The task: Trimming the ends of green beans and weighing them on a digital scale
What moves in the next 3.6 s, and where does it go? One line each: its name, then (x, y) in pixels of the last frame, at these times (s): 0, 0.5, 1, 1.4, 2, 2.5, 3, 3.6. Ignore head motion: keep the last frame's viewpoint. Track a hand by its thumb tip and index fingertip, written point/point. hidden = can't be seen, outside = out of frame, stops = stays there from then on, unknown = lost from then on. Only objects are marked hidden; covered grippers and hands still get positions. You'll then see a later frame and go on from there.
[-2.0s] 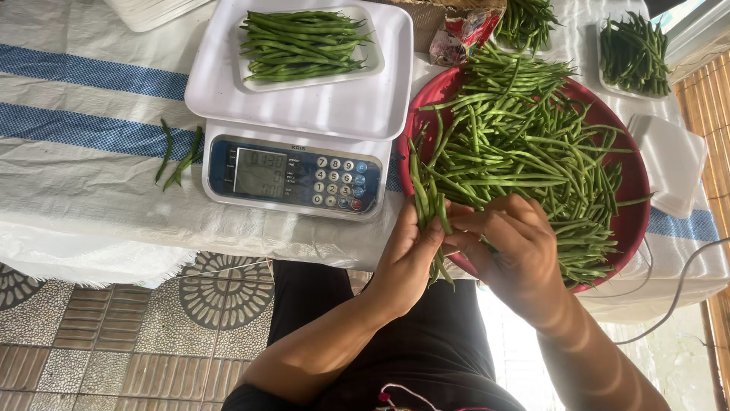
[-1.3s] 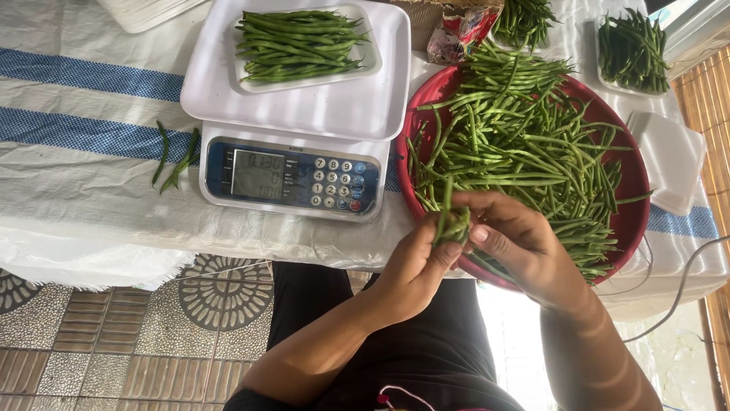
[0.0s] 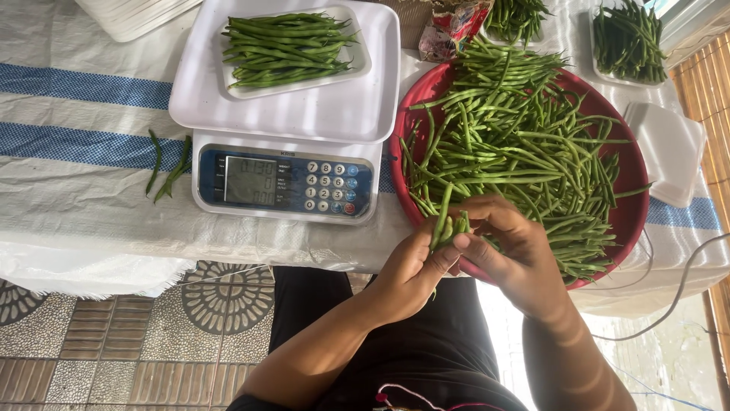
bunch of green beans: (449, 228) (456, 236) (463, 234) (452, 232) (464, 229) (467, 232) (423, 223) (290, 212)
left hand: (464, 243)/(471, 238) (464, 248)/(476, 250) (463, 242)/(474, 240) (451, 239)/(462, 236) (446, 239)/(461, 222) (449, 247)/(457, 236) (445, 235)/(443, 214) (306, 216)/(272, 166)
right hand: (456, 237)/(454, 213) (451, 235)/(452, 231) (464, 214)/(463, 213) (455, 216)/(455, 218) (473, 207)/(475, 205) (474, 212)/(478, 211) (412, 211)/(408, 180) (300, 231)/(270, 183)

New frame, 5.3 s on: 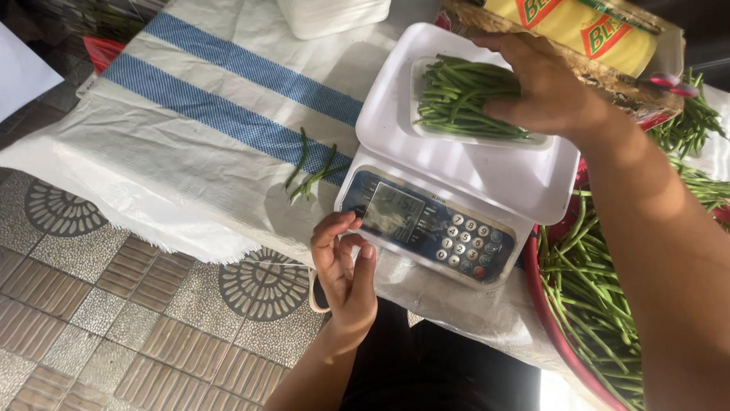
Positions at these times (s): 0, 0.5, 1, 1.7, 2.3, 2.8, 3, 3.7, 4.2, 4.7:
bunch of green beans: hidden hidden hidden hidden hidden outside outside (676, 363) (653, 355) (658, 359)
left hand: (365, 247)/(348, 226) (443, 337)/(432, 316) (566, 409)/outside (608, 391)/(604, 389) (611, 386)/(608, 384) (603, 364)/(598, 367) (633, 326)/(645, 345) (685, 367)/(690, 366) (659, 351)/(671, 361) (668, 355)/(680, 360)

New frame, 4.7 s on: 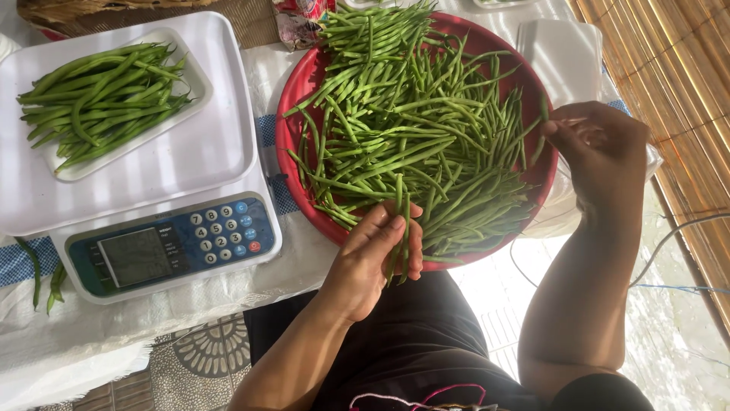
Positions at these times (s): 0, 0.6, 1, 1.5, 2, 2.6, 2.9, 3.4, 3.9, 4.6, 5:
bunch of green beans: (399, 228) (381, 247) (376, 239) (395, 241) (419, 263) (397, 270) (403, 270) (399, 265) (396, 261) (396, 264) (390, 262)
handful of green beans: hidden hidden (501, 126) (501, 126) (501, 126) (501, 126) (491, 121) (497, 118) (572, 81) (439, 104) (437, 110)
left hand: (401, 221)/(418, 215) (376, 220)/(380, 204) (375, 219)/(381, 204) (399, 225)/(406, 220) (431, 253)/(443, 247) (405, 264)/(423, 250) (414, 260)/(427, 250) (409, 256)/(422, 246) (405, 255)/(419, 243) (402, 259)/(420, 241) (395, 257)/(412, 237)
right hand: (539, 124)/(551, 119) (422, 266)/(399, 254) (503, 124)/(510, 136) (622, 121)/(615, 126) (450, 232)/(445, 231) (484, 114)/(487, 80) (487, 107)/(502, 86) (487, 118)/(502, 80) (573, 63)/(653, 1) (437, 112)/(425, 65) (513, 77)/(488, 58)

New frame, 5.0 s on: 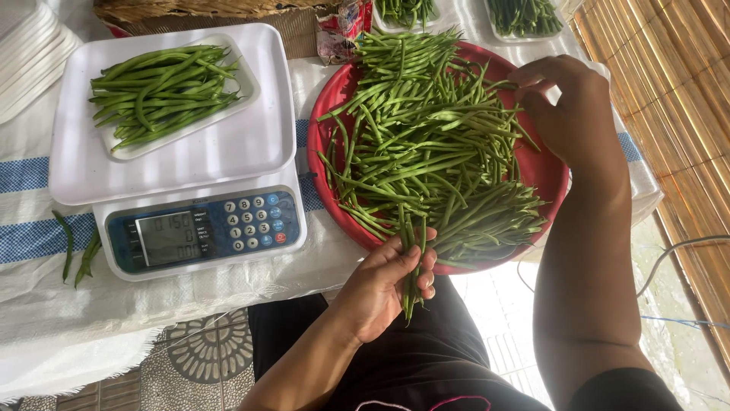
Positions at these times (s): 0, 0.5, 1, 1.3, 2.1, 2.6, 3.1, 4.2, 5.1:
bunch of green beans: (412, 258) (409, 260) (403, 261) (400, 257) (380, 220) (350, 192) (402, 223) (387, 232) (396, 256)
left hand: (418, 252)/(433, 237) (415, 250)/(429, 234) (401, 238)/(419, 235) (398, 232)/(412, 232) (383, 203)/(391, 182) (361, 206)/(369, 184) (414, 231)/(419, 232) (404, 247)/(405, 225) (404, 242)/(416, 225)
right hand: (534, 98)/(512, 79) (528, 95)/(502, 76) (424, 184)/(411, 169) (443, 118)/(444, 96) (412, 229)/(426, 229) (391, 245)/(386, 249) (403, 194)/(402, 191) (459, 143)/(458, 126) (493, 104)/(482, 93)

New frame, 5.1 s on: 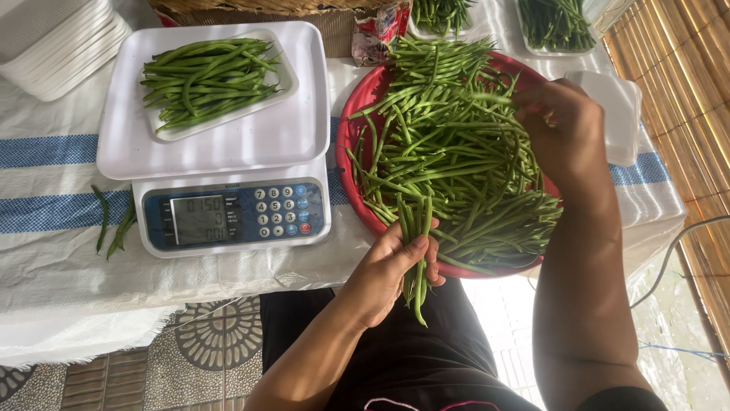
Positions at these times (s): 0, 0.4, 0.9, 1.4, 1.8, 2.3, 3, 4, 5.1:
bunch of green beans: (416, 251) (411, 245) (396, 234) (361, 240) (340, 246) (292, 141) (196, 58) hidden hidden
left hand: (426, 238)/(437, 223) (417, 234)/(431, 217) (409, 230)/(410, 198) (370, 252)/(371, 225) (339, 264)/(343, 238) (275, 284)/(226, 247) (360, 321)/(367, 302) (359, 315)/(367, 300) (374, 320)/(377, 306)
right hand: (522, 111)/(512, 100) (494, 183)/(492, 189) (406, 209)/(388, 224) (387, 247)/(357, 212) (363, 275)/(347, 267) (299, 155)/(300, 150) (218, 59)/(213, 38) (209, 69)/(216, 19) unknown

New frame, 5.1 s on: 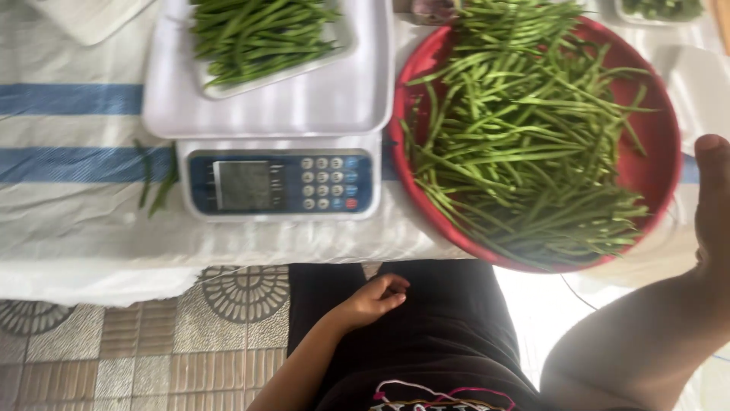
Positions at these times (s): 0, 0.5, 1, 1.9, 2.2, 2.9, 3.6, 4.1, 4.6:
small bunch of green beans: hidden hidden hidden (575, 111) (599, 77) (557, 171) (510, 142) (504, 207) (466, 211)
left hand: (404, 298)/(407, 284) (432, 312)/(442, 296) (432, 316)/(440, 299) (447, 322)/(460, 306) (449, 319)/(464, 304) (550, 167)/(548, 188) (503, 171)/(509, 178) (496, 221)/(517, 218) (470, 213)/(487, 225)

